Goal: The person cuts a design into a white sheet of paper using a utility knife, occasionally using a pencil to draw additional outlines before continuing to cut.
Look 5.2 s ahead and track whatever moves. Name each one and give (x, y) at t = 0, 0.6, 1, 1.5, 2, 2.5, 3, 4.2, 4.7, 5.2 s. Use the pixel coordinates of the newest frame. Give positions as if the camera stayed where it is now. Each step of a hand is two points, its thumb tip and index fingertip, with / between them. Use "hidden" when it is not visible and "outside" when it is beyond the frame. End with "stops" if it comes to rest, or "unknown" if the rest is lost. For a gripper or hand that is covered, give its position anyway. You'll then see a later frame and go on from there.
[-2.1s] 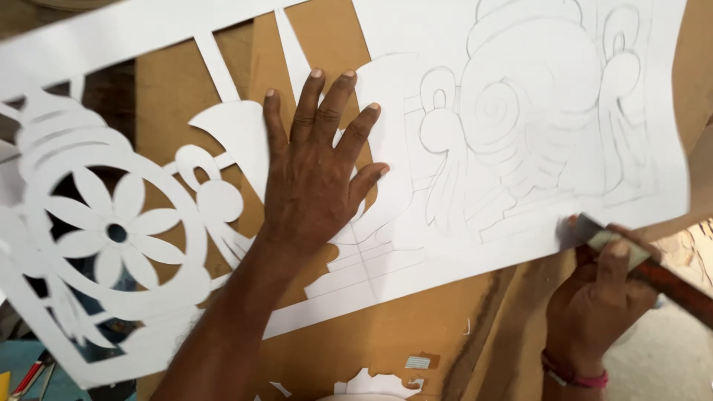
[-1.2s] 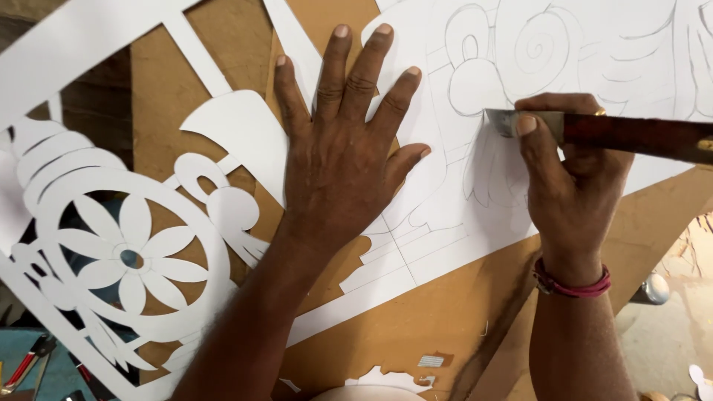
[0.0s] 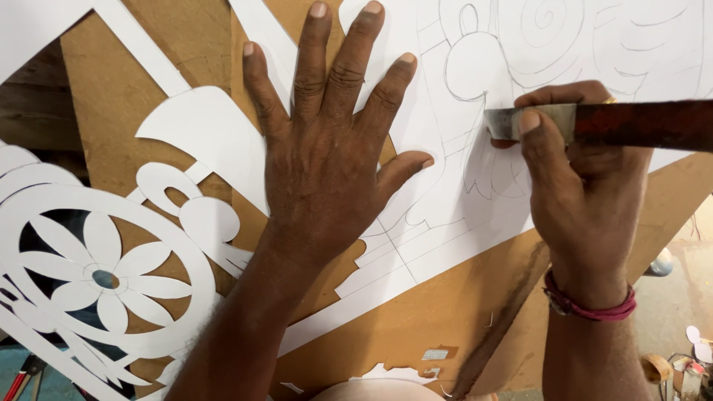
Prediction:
utility knife with red-brown handle: (602, 124) (613, 144) (638, 176) (603, 180) (562, 191) (541, 202) (550, 208) (494, 12) (492, 55) (504, 89)
left hand: (429, 165)/(409, 65) (430, 164)/(410, 64) (426, 165)/(410, 71) (408, 148)/(403, 64) (405, 142)/(396, 51) (406, 139)/(396, 54) (401, 139)/(382, 44) (400, 140)/(374, 47) (399, 141)/(373, 46) (397, 137)/(370, 41)
right hand: (528, 111)/(534, 109) (523, 130)/(515, 136) (544, 147)/(533, 141) (527, 144)/(510, 144) (504, 143)/(489, 140) (479, 157)/(469, 149) (480, 160)/(472, 153) (412, 19)/(417, 23) (417, 56)/(417, 57) (427, 92)/(431, 98)

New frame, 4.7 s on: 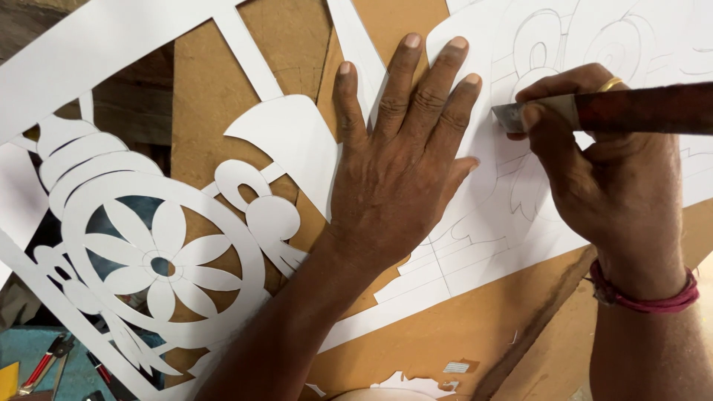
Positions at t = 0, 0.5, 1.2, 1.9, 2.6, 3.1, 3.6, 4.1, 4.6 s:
utility knife with red-brown handle: (604, 111) (607, 140) (609, 172) (621, 182) (688, 178) (693, 169) (702, 155) (696, 166) outside
angular white paper scrap: hidden hidden hidden hidden hidden hidden (543, 96) (565, 85) outside
left hand: (478, 170)/(472, 86) (478, 166)/(471, 82) (477, 163)/(468, 79) (478, 160)/(473, 73) (471, 161)/(473, 75) (471, 161)/(475, 73) (471, 168)/(478, 84) (521, 66)/(528, 59) outside
right hand: (528, 104)/(525, 104) (528, 134)/(529, 139) (529, 161)/(525, 163) (534, 169)/(527, 165) (604, 146)/(592, 146) (598, 151)/(583, 145) (637, 129)/(618, 110) (634, 129)/(617, 113) (676, 143)/(661, 119)

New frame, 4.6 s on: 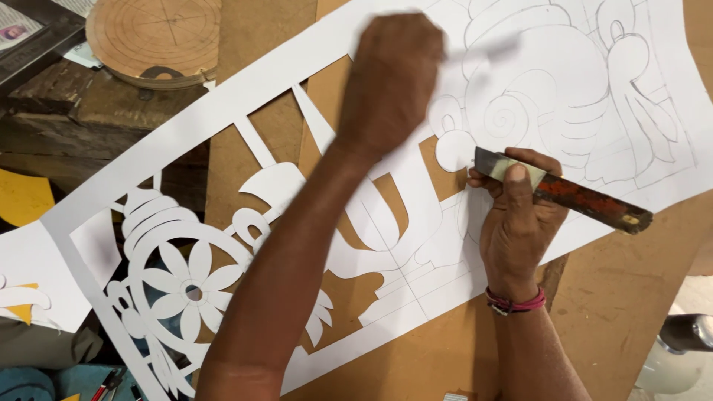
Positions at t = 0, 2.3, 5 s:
utility knife with red-brown handle: (563, 190) (509, 198) (465, 170)
left hand: (436, 71)/(437, 68) (389, 127)/(363, 79) unknown
right hand: (520, 167)/(512, 155) (458, 191)/(457, 193) (430, 173)/(432, 172)

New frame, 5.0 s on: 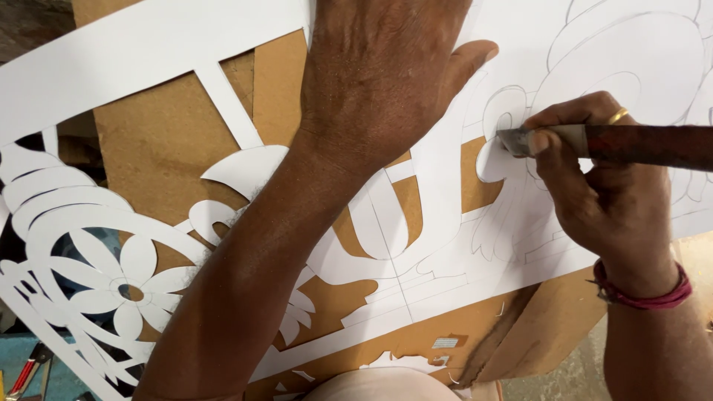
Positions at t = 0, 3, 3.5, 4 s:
utility knife with red-brown handle: (607, 143) (593, 93) (599, 113) (602, 131)
right hand: (539, 133)/(540, 131) (531, 95)/(531, 104) (534, 113)/(530, 120) (539, 123)/(535, 130)

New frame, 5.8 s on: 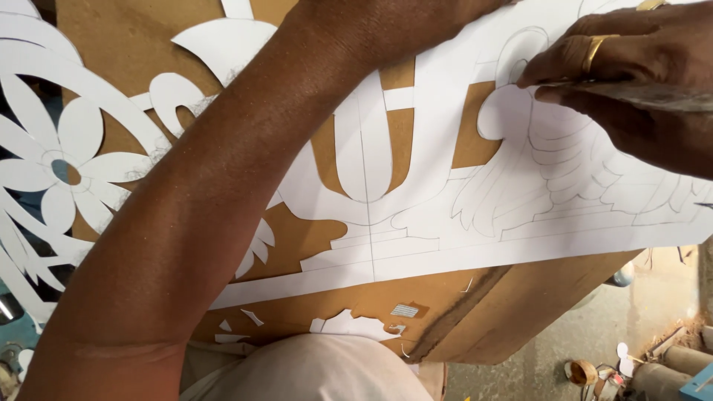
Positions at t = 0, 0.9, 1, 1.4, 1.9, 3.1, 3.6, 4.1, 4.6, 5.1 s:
utility knife with red-brown handle: (624, 95) (686, 118) outside (695, 112) (659, 123) (674, 170) (665, 176) (650, 177) (662, 146) (663, 139)
right hand: (535, 90)/(526, 78) (570, 110)/(569, 99) (601, 100)/(589, 94) (595, 88)/(580, 85) (571, 90)/(563, 79) (624, 119)/(621, 102) (619, 126)/(611, 110) (609, 128)/(602, 109) (605, 97)/(587, 99) (603, 95)/(583, 99)

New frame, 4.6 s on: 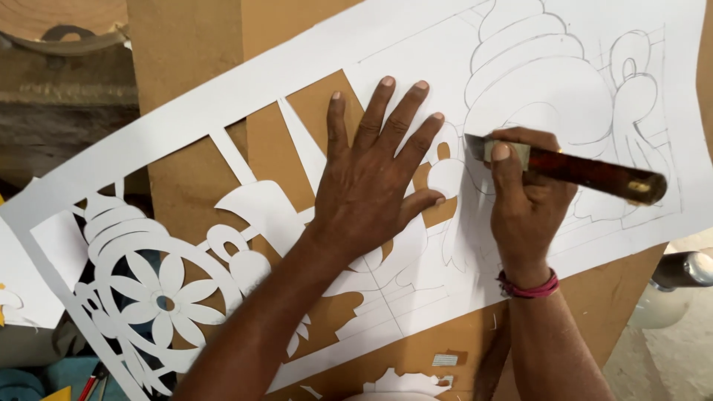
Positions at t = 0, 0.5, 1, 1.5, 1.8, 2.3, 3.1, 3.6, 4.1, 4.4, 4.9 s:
utility knife with red-brown handle: (565, 168) (560, 163) (558, 160) (561, 153) (552, 155) (532, 147) (561, 175) (578, 209) (525, 151) (504, 151) (493, 138)
large white paper sheet with cut design: (348, 217) (348, 217) (348, 217) (348, 217) (348, 217) (348, 217) (348, 217) (334, 225) (321, 222) (322, 214) (322, 214)
left hand: (442, 205)/(438, 120) (437, 201)/(427, 125) (437, 201)/(428, 125) (437, 201)/(427, 125) (438, 200)/(427, 123) (439, 202)/(430, 123) (438, 201)/(429, 126) (396, 180)/(415, 129) (416, 211)/(406, 134) stops
right hand: (503, 145)/(495, 148) (499, 144)/(493, 148) (491, 143)/(488, 148) (493, 138)/(488, 147) (483, 137)/(483, 141) (480, 144)/(487, 137) (484, 167)/(478, 169) (512, 190)/(509, 178) (470, 150)/(467, 150) (447, 153)/(449, 153) (440, 154)/(436, 145)

